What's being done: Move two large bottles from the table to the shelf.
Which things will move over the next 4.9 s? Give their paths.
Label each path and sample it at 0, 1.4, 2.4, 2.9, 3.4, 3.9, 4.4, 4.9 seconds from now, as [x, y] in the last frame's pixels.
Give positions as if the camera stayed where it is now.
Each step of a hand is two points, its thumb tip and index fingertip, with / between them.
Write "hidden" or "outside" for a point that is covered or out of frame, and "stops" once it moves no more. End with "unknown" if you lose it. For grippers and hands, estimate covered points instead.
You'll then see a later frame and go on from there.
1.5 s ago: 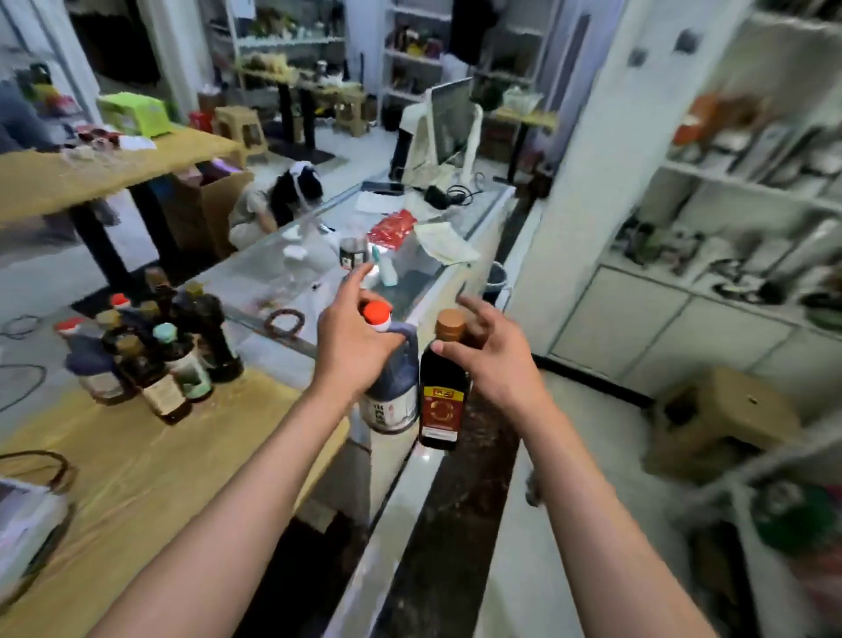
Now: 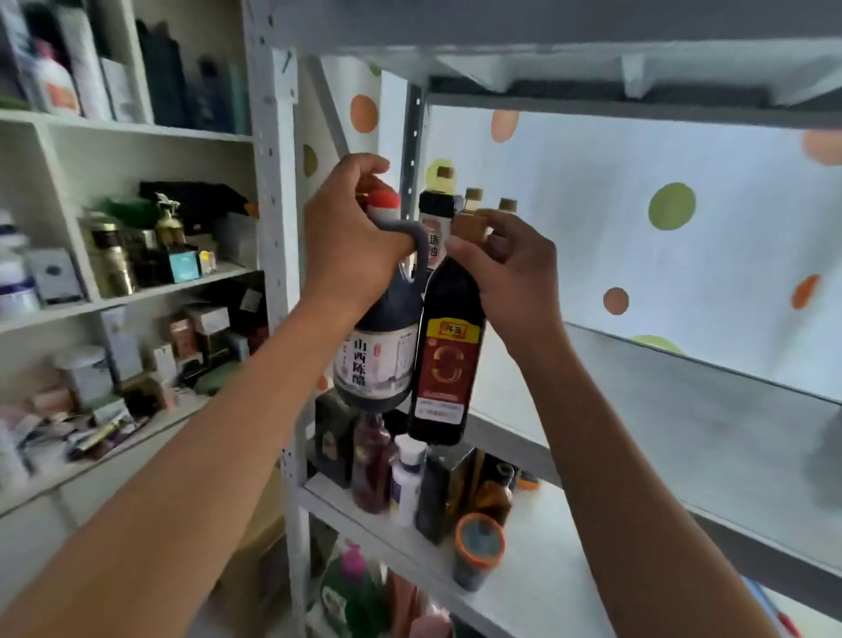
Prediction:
red-capped vinegar jug with handle: [382, 318] [419, 265] [416, 247] [414, 254] stops
dark bottle with maroon and yellow label: [447, 338] [461, 265] [450, 248] stops
left hand: [423, 235]/[389, 171] [435, 293]/[401, 275] [426, 278]/[393, 253] [416, 317]/[400, 312] [441, 430]/[426, 389] outside unknown
right hand: [450, 242]/[463, 220] [450, 307]/[464, 299] [444, 292]/[461, 283] [445, 325]/[447, 328] [464, 418]/[464, 382] outside unknown

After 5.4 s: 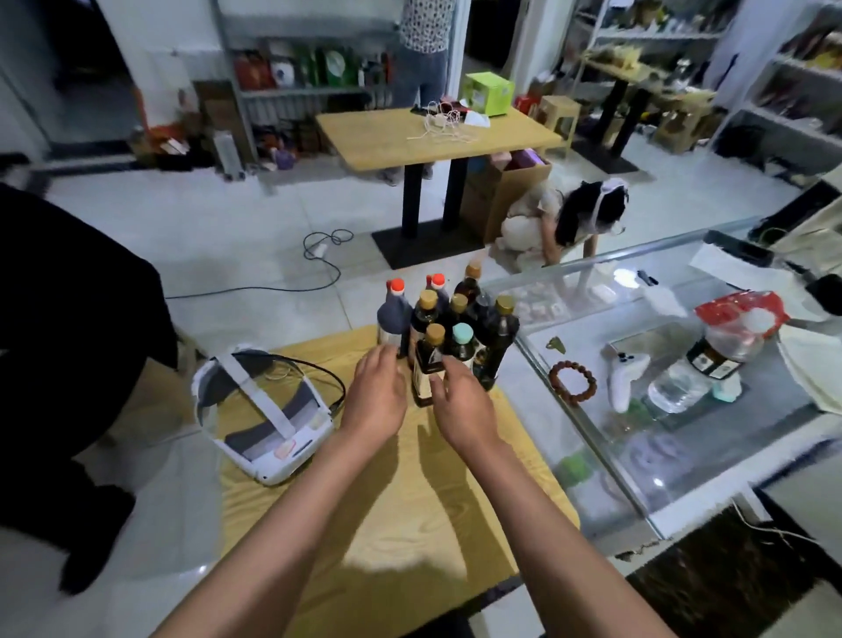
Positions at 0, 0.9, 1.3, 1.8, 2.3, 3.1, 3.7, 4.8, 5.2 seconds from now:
gold-capped bottle with white and red label: [422, 322] [420, 333] [407, 376] [444, 486] outside hidden hidden hidden hidden
square soy sauce bottle with cream label: [428, 366] [429, 371] [436, 396] [486, 496] outside hidden hidden hidden hidden
left hand: [396, 367]/[395, 339] [416, 345]/[418, 325] [414, 371]/[410, 351] [475, 446]/[473, 420] outside unknown
right hand: [434, 374]/[439, 358] [430, 358]/[438, 345] [436, 382]/[442, 363] [494, 471]/[509, 439] outside unknown

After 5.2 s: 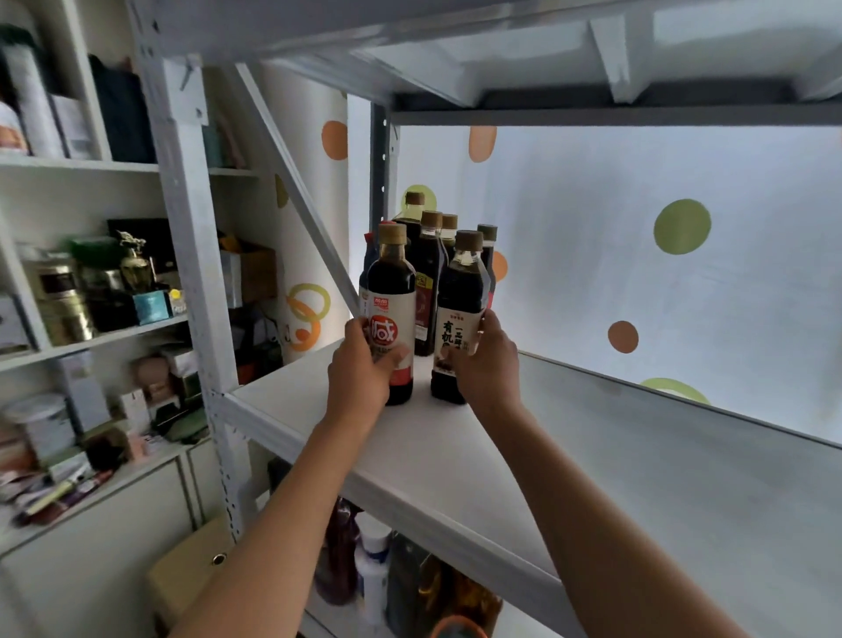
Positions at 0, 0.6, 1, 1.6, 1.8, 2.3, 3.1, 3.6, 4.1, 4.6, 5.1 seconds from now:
gold-capped bottle with white and red label: [388, 316] [365, 287] [361, 285] [352, 279] [351, 277] [352, 286] stops
square soy sauce bottle with cream label: [459, 318] [456, 294] stops
left hand: [407, 345]/[375, 323] [375, 313]/[350, 293] [368, 314]/[342, 290] [358, 315]/[328, 283] [358, 315]/[327, 287] [363, 378]/[356, 380] outside unknown
right hand: [447, 353]/[468, 320] [451, 324]/[469, 299] [450, 322]/[470, 300] [446, 322]/[476, 296] [447, 332]/[480, 304] [459, 404]/[474, 394] outside unknown

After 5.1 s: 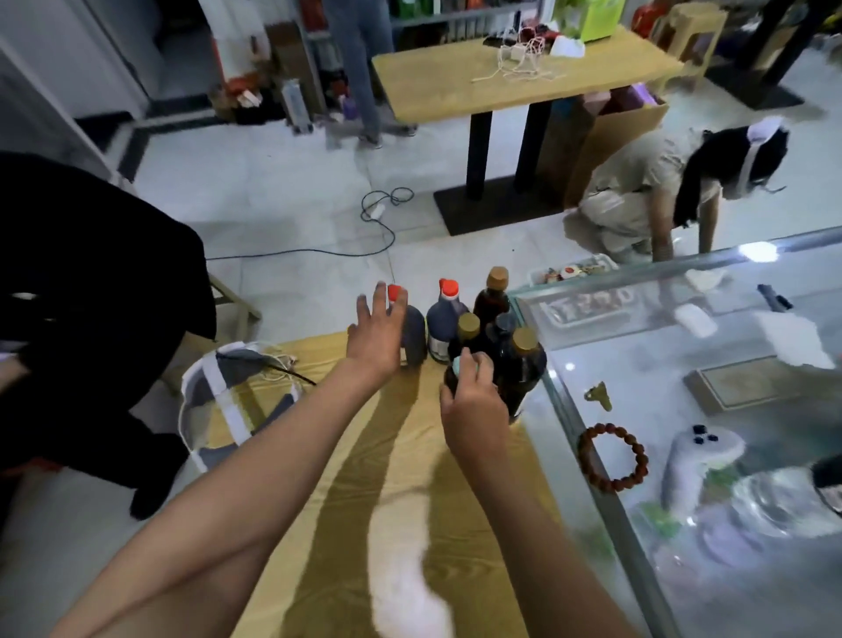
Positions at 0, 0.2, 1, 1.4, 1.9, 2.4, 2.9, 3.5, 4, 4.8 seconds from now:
red-capped vinegar jug with handle: [407, 329] [408, 329] [403, 404] [394, 551] outside hidden hidden hidden hidden hidden
teal-capped sauce bottle: [457, 375] [457, 385] [447, 421] [425, 584] outside hidden hidden hidden hidden hidden
left hand: [381, 344]/[398, 287] [388, 331]/[406, 291] [395, 402]/[393, 390] [375, 568]/[377, 562] outside unknown
right hand: [444, 388]/[465, 354] [454, 376]/[468, 351] [440, 415]/[450, 395] [413, 588]/[432, 565] outside unknown

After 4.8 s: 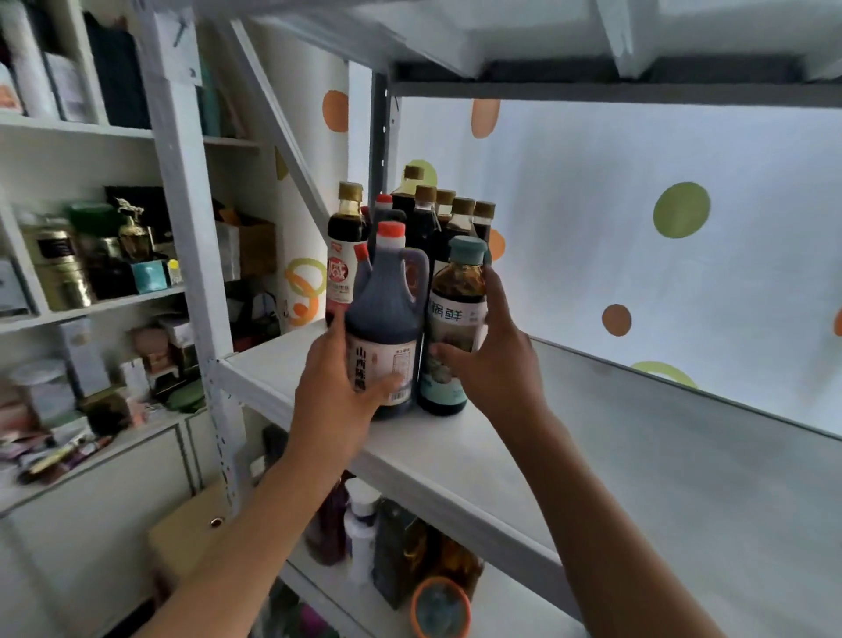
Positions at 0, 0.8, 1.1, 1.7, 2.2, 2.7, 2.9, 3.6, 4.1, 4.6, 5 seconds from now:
red-capped vinegar jug with handle: [384, 326] [382, 284] [383, 282] [382, 276] [381, 269] [395, 279] stops
teal-capped sauce bottle: [454, 329] [430, 295] [430, 290] [430, 285] [428, 285] [458, 297] stops
left hand: [404, 371]/[350, 304] [398, 324]/[360, 292] [396, 319]/[356, 286] [392, 323]/[356, 287] [387, 322]/[347, 284] [415, 399]/[400, 339] [456, 462]/[423, 397] unknown
right hand: [439, 346]/[491, 263] [423, 308]/[460, 243] [424, 305]/[460, 243] [420, 305]/[461, 252] [420, 330]/[454, 278] [443, 406]/[450, 341] [482, 474]/[485, 399] outside unknown

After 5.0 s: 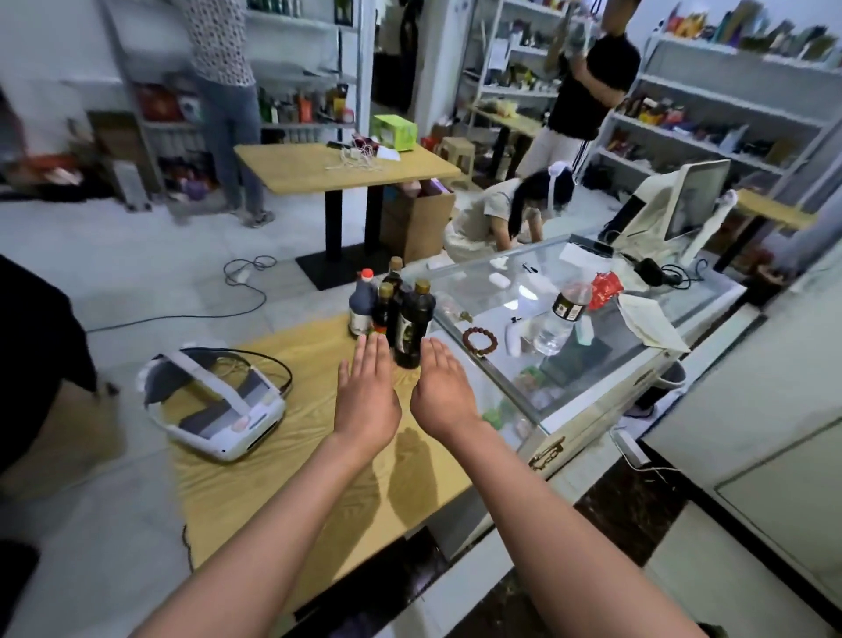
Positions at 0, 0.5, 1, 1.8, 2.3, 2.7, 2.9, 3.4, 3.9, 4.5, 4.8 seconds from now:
slim bottle with green label: [384, 312] [384, 312] [382, 328] [373, 368] [471, 360] [666, 417] outside outside hidden hidden hidden
large dark bottle with white label: [413, 324] [413, 324] [410, 322] [410, 351] [511, 372] [733, 457] outside hidden hidden hidden hidden
left hand: [379, 383]/[376, 329] [389, 307]/[381, 284] [395, 299]/[396, 290] [396, 327]/[385, 329] [516, 307]/[500, 316] [766, 381]/[749, 382] outside unknown
right hand: [426, 380]/[429, 334] [412, 303]/[432, 288] [406, 289]/[415, 285] [407, 309]/[405, 311] [514, 315]/[521, 327] [779, 390]/[807, 405] outside unknown

